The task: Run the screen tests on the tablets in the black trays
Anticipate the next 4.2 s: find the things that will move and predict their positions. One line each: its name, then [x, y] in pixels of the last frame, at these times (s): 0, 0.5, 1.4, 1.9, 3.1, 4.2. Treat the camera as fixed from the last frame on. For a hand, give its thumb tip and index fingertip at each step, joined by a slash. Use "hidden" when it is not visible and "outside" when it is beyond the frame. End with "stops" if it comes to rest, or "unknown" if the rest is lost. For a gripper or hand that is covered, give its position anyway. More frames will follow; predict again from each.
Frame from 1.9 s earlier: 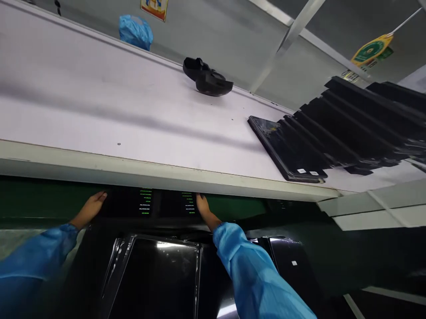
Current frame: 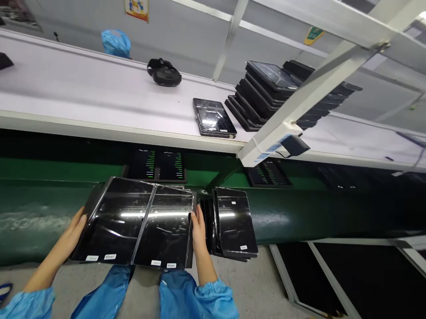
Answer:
left hand: [87, 213]/[86, 205] [81, 223]/[78, 213] [114, 242]/[119, 227] [114, 200]/[123, 192] [138, 183]/[146, 183] [140, 187]/[143, 189]
right hand: [193, 212]/[196, 204] [185, 208]/[190, 198] [187, 227]/[195, 220] [180, 230]/[191, 224] [189, 235]/[192, 228] [187, 234]/[190, 228]

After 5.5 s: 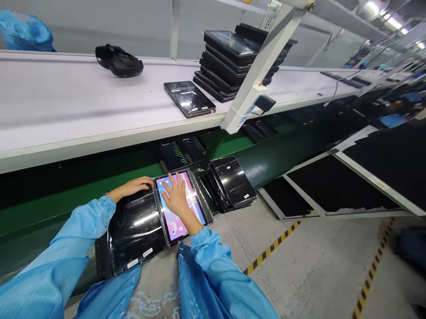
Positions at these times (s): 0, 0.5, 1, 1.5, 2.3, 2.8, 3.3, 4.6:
left hand: [150, 186]/[153, 187] [150, 187]/[155, 187] [149, 189]/[153, 188] [148, 190]/[152, 189] [149, 190]/[152, 189] [150, 188]/[154, 188] [125, 182]/[129, 175] [102, 221]/[94, 211]
right hand: [162, 192]/[161, 183] [197, 196]/[201, 188] [203, 222]/[215, 217] [187, 228]/[210, 217] [187, 225]/[213, 216] [179, 181]/[189, 168] [180, 179]/[189, 167] [187, 200]/[181, 197]

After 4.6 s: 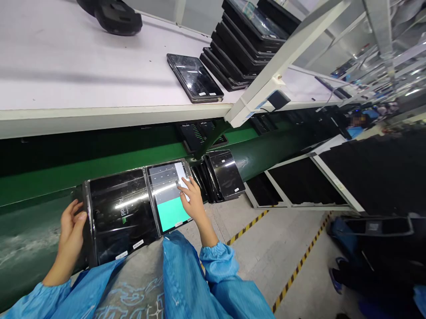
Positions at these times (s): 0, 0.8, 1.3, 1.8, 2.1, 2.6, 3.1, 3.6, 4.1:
right hand: [183, 192]/[176, 189] [181, 215]/[196, 199] [176, 219]/[185, 203] [183, 215]/[191, 200] [197, 205]/[197, 199] [187, 203]/[185, 195] [176, 169]/[186, 158] [176, 165]/[185, 156] [176, 164]/[181, 157]

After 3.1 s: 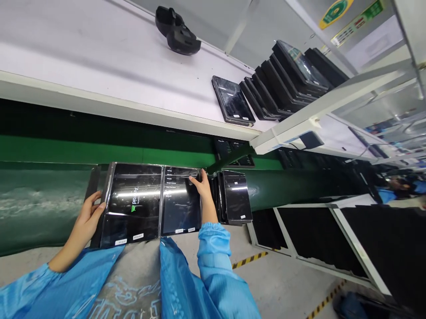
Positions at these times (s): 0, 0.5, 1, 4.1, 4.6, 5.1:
left hand: [105, 202]/[100, 191] [105, 201]/[102, 192] [105, 200]/[102, 192] [221, 227]/[217, 215] [234, 220]/[226, 209] [228, 222]/[219, 213]
right hand: [190, 177]/[201, 168] [191, 173]/[201, 166] [191, 172]/[197, 166] [247, 190]/[246, 185] [250, 204]/[245, 199] [243, 214]/[239, 209]

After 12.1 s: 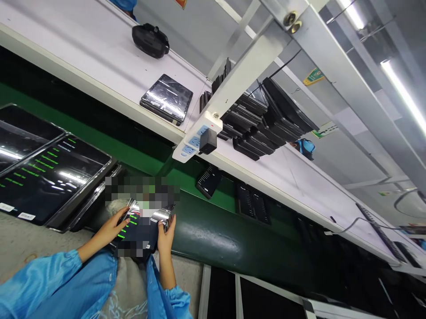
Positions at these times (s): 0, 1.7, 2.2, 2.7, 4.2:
black tablet with magenta lock screen: [141, 228] hidden [198, 175] stops
black tablet with orange and green lock screen: hidden [162, 194] [162, 194] [157, 214] [147, 225]

